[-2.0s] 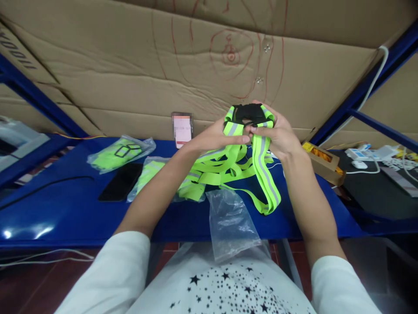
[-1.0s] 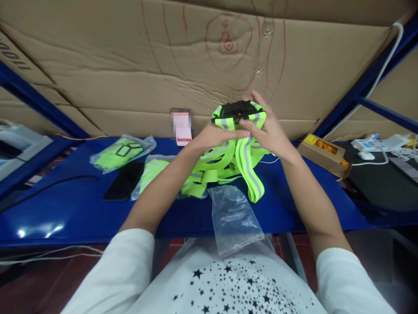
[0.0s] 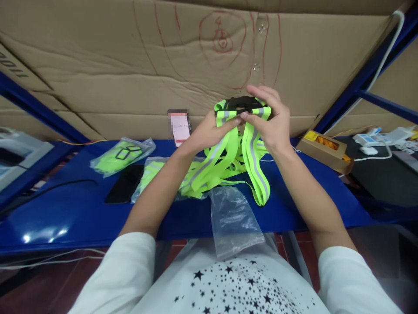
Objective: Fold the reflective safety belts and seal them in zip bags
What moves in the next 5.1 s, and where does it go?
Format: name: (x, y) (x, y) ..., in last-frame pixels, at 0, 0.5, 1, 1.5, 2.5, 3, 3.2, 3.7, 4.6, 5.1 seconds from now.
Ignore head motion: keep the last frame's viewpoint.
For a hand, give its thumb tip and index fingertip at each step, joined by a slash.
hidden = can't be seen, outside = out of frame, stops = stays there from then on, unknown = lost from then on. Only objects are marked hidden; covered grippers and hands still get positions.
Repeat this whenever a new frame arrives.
neon reflective safety belt: (238, 144) (237, 146) (240, 143) (237, 146) (247, 140) (245, 132) (247, 133) (241, 140) (238, 144) (239, 135)
left hand: (248, 120)/(249, 106) (248, 136)/(248, 119) (256, 145)/(258, 130) (254, 144)/(254, 132) (262, 154)/(261, 150) (260, 148)/(258, 143) (261, 149)/(259, 147) (259, 152)/(259, 149) (257, 151)/(257, 146) (246, 158)/(247, 150)
right hand: (240, 114)/(243, 86) (234, 119)/(234, 106) (251, 104)/(249, 115) (243, 118)/(241, 114) (247, 114)/(247, 111) (252, 102)/(253, 100) (250, 105)/(249, 106) unknown

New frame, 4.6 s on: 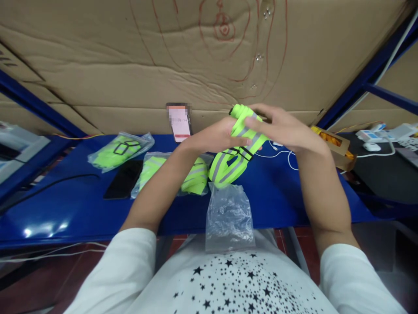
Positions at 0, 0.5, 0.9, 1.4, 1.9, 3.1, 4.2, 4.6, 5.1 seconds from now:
neon reflective safety belt: (240, 140) (242, 130) (240, 129) (238, 133) (242, 131) (241, 127) (245, 127) (243, 129) (247, 123)
left hand: (261, 146)/(260, 142) (248, 154)/(250, 146) (241, 153)/(244, 149) (244, 155)/(246, 146) (258, 144)/(255, 131) (249, 150)/(250, 137) (247, 152)/(250, 135) (251, 150)/(245, 142) (244, 146)/(236, 145)
right hand: (242, 116)/(241, 118) (244, 107)/(245, 119) (239, 110)/(242, 114) (242, 104)/(242, 109) (232, 129)/(234, 112) (244, 106)/(247, 108) (250, 96)/(248, 103) (232, 135)/(234, 106) (242, 114)/(237, 120)

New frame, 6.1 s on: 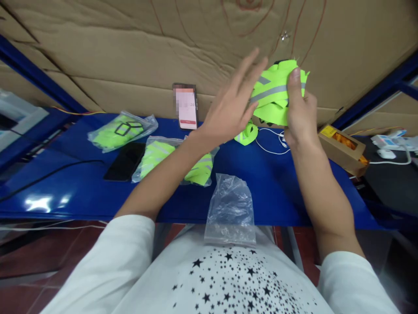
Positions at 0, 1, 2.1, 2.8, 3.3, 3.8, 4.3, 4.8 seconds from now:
neon reflective safety belt: (278, 92) (288, 124) (270, 144) (262, 170) (261, 181) (275, 188) (264, 174) (251, 183)
clear zip bag: (231, 210) (231, 210) (235, 181) (236, 165) (237, 167) (238, 162) (241, 167) (236, 178)
left hand: (261, 104)/(265, 63) (257, 145)/(271, 116) (240, 182)/(245, 173) (243, 161)/(249, 163) (244, 165)/(251, 165) (239, 162)/(246, 158) (243, 172)/(253, 164) (246, 197)/(253, 163)
right hand: (294, 69)/(273, 78) (285, 121)/(285, 114) (262, 156)/(268, 131) (259, 178)/(253, 156) (257, 193)/(246, 172) (273, 201)/(257, 177) (262, 179)/(256, 162) (259, 178)/(245, 177)

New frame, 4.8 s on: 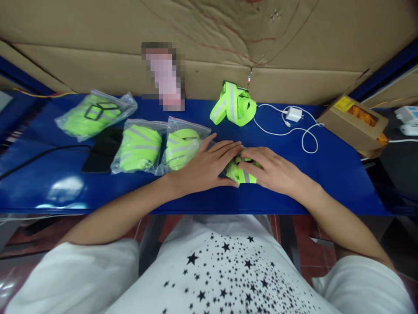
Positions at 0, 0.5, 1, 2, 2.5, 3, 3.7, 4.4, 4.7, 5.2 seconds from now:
neon reflective safety belt: (244, 172) (249, 170) (261, 160) (247, 166) (241, 179) (233, 182) stops
clear zip bag: (229, 166) (233, 168) (245, 160) (238, 172) (244, 174) (232, 177) (224, 182) (228, 180) stops
left hand: (239, 187)/(247, 149) (242, 182)/(248, 155) (255, 186)/(259, 132) (261, 162)/(261, 149) (267, 149)/(267, 134) (233, 149)/(238, 152) (230, 149)/(236, 150) (226, 143)/(233, 150) (231, 149)/(236, 149) (234, 157)/(237, 150)
right hand: (254, 167)/(238, 165) (248, 179)/(239, 165) (262, 161)/(260, 141) (261, 166)/(256, 140) (281, 155)/(267, 170) (255, 163)/(255, 159) (251, 154)/(253, 155) (253, 151)/(256, 152) (251, 154)/(253, 154) (252, 154)/(253, 156)

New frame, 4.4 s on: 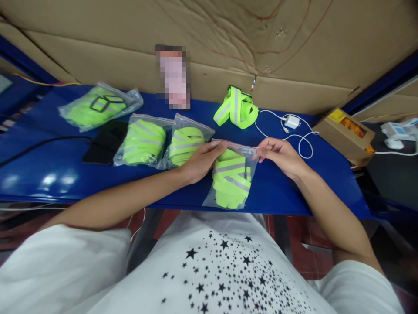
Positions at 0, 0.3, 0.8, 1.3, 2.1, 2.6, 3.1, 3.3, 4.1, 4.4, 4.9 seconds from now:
neon reflective safety belt: (231, 179) (231, 181) (232, 181) (232, 183) (233, 184) (235, 188) (233, 193) (234, 196) (238, 204) (241, 198) (243, 196)
clear zip bag: (231, 175) (231, 177) (231, 177) (232, 177) (233, 180) (234, 184) (233, 190) (233, 193) (237, 201) (241, 196) (242, 193)
left hand: (231, 142)/(235, 149) (235, 147)/(239, 148) (236, 155)/(239, 150) (236, 152)/(242, 149) (233, 150)/(238, 150) (236, 154)/(241, 155) (236, 157)/(241, 161) (237, 159)/(242, 163) (240, 165)/(240, 169) (238, 159)/(241, 157) (239, 159)/(235, 160)
right hand: (254, 152)/(257, 153) (252, 154)/(254, 155) (253, 155)/(254, 157) (251, 156)/(256, 157) (248, 160)/(251, 159) (247, 159)/(249, 160) (244, 164)/(244, 165) (244, 166)/(245, 167) (242, 169)/(243, 170) (246, 160)/(252, 168) (249, 158)/(254, 166)

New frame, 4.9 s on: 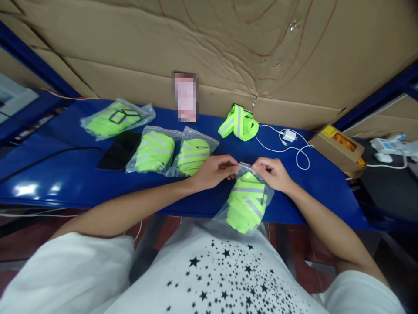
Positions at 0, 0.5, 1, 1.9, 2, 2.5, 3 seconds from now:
neon reflective safety belt: (247, 202) (249, 172) (240, 163) (211, 141) (212, 146) stops
clear zip bag: (246, 200) (250, 171) (241, 161) (212, 138) (214, 144) stops
neon reflective safety belt: (239, 123) (239, 123) (239, 123) (266, 123) (269, 132) (254, 156) (254, 150)
left hand: (243, 168)/(239, 169) (238, 171)/(243, 160) (243, 194)/(247, 182) (229, 162)/(238, 151) (238, 173)/(248, 157) (244, 206)/(249, 186) (247, 196)/(247, 186)
right hand: (252, 167)/(256, 175) (259, 151)/(260, 155) (253, 137)/(252, 129) (273, 119)/(275, 116) (277, 125)/(278, 121) (275, 123)/(284, 107) (245, 207)/(247, 180)

